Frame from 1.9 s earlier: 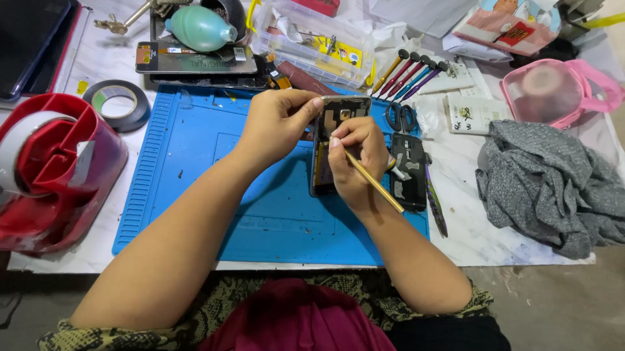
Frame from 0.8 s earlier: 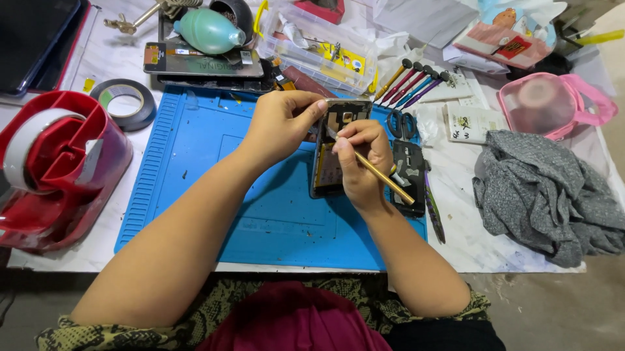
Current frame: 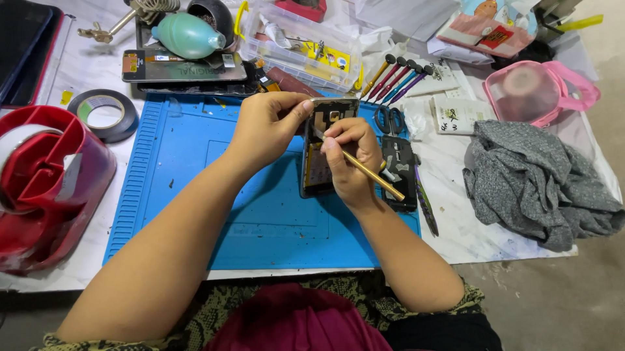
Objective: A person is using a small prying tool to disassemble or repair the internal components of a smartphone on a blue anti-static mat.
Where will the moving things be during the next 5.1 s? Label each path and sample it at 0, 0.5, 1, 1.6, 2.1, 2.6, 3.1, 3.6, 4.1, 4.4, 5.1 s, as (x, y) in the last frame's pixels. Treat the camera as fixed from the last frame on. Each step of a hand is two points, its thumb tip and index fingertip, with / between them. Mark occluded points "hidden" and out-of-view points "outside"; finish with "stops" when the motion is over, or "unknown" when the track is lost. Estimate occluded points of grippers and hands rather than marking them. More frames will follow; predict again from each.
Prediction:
gold-handled craft knife: (361, 167) (366, 169) (366, 166) (376, 153) (379, 152) (379, 164) (386, 164) stops
right hand: (329, 136)/(339, 145) (328, 136)/(337, 147) (328, 138)/(337, 150) (346, 125)/(356, 134) (350, 119)/(363, 128) (352, 129)/(363, 139) (358, 126)/(367, 136) (360, 123)/(369, 134) (359, 125)/(370, 135) (356, 125)/(367, 135) (363, 122)/(372, 134)

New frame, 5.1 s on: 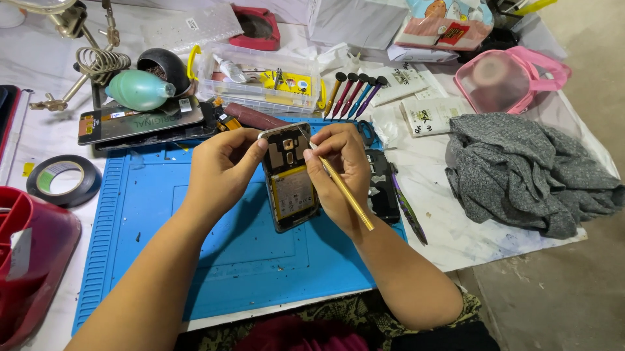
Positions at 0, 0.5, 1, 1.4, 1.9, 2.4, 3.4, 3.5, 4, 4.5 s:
gold-handled craft knife: (339, 182) (338, 179) (339, 178) (336, 176) (332, 172) (333, 170) (331, 176) (328, 178) (327, 172) (336, 153)
left hand: (262, 141)/(268, 140) (261, 142)/(265, 139) (261, 142)/(264, 139) (261, 143)/(264, 139) (264, 151)/(268, 140) (276, 157)/(270, 135) (255, 144)/(269, 136) stops
right hand: (307, 149)/(318, 160) (308, 147)/(316, 154) (308, 147)/(317, 153) (302, 149)/(310, 153) (297, 149)/(307, 150) (302, 147)/(309, 149) (297, 154)/(304, 154) (292, 157)/(301, 160) (296, 150)/(303, 151) (300, 143)/(310, 141)

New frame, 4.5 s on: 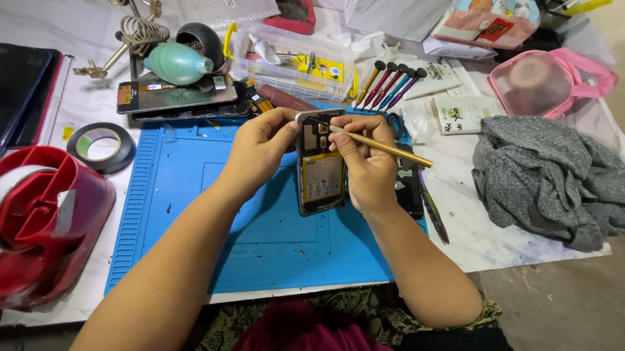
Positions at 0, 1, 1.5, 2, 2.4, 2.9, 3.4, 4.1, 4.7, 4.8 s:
gold-handled craft knife: (375, 144) (368, 151) (369, 148) (344, 234) (343, 186) (554, 167) (526, 160) (402, 141) (368, 155) (367, 155)
right hand: (339, 131)/(349, 130) (336, 136)/(346, 146) (343, 132)/(350, 142) (333, 248)/(357, 252) (335, 206)/(359, 222) (586, 157)/(537, 167) (555, 146)/(504, 161) (423, 139)/(388, 127) (332, 140)/(345, 147) (332, 140)/(344, 146)

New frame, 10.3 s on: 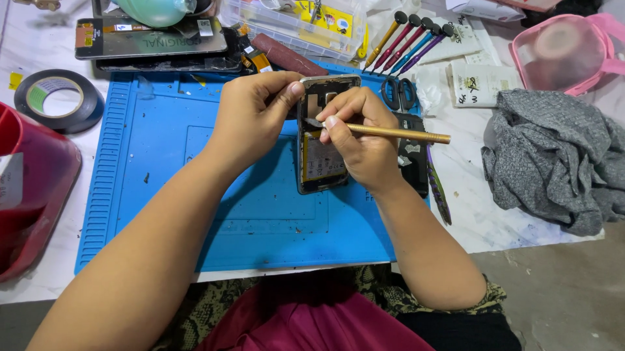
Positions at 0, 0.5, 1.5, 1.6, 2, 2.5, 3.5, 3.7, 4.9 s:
left hand: (294, 84)/(307, 82) (297, 82)/(311, 82) (299, 81)/(313, 83) (299, 81)/(313, 83) (296, 82)/(309, 84) (297, 82)/(310, 80) (298, 81)/(311, 83) (296, 80)/(310, 82) (300, 85)/(305, 94)

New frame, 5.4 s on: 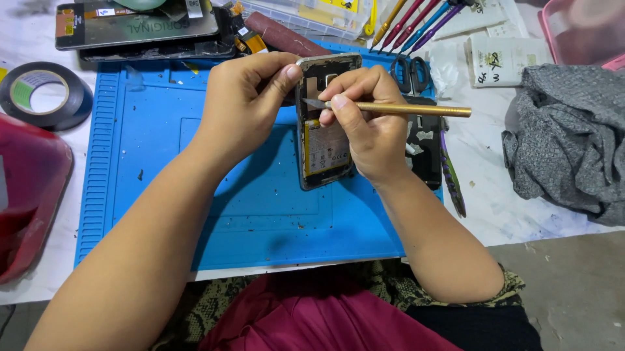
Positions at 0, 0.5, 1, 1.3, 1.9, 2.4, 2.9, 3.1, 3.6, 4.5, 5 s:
gold-handled craft knife: (387, 108) (383, 111) (383, 117) (382, 112) (381, 116) (379, 121) (385, 118) (385, 122) (395, 121) (403, 120) (393, 112)
right hand: (337, 96)/(348, 101) (335, 93)/(344, 101) (328, 99)/(339, 108) (331, 98)/(340, 109) (331, 97)/(340, 107) (322, 110)/(333, 122) (335, 101)/(345, 110) (338, 103)/(348, 111) (346, 98)/(354, 105) (365, 91)/(375, 98) (355, 98)/(363, 99)

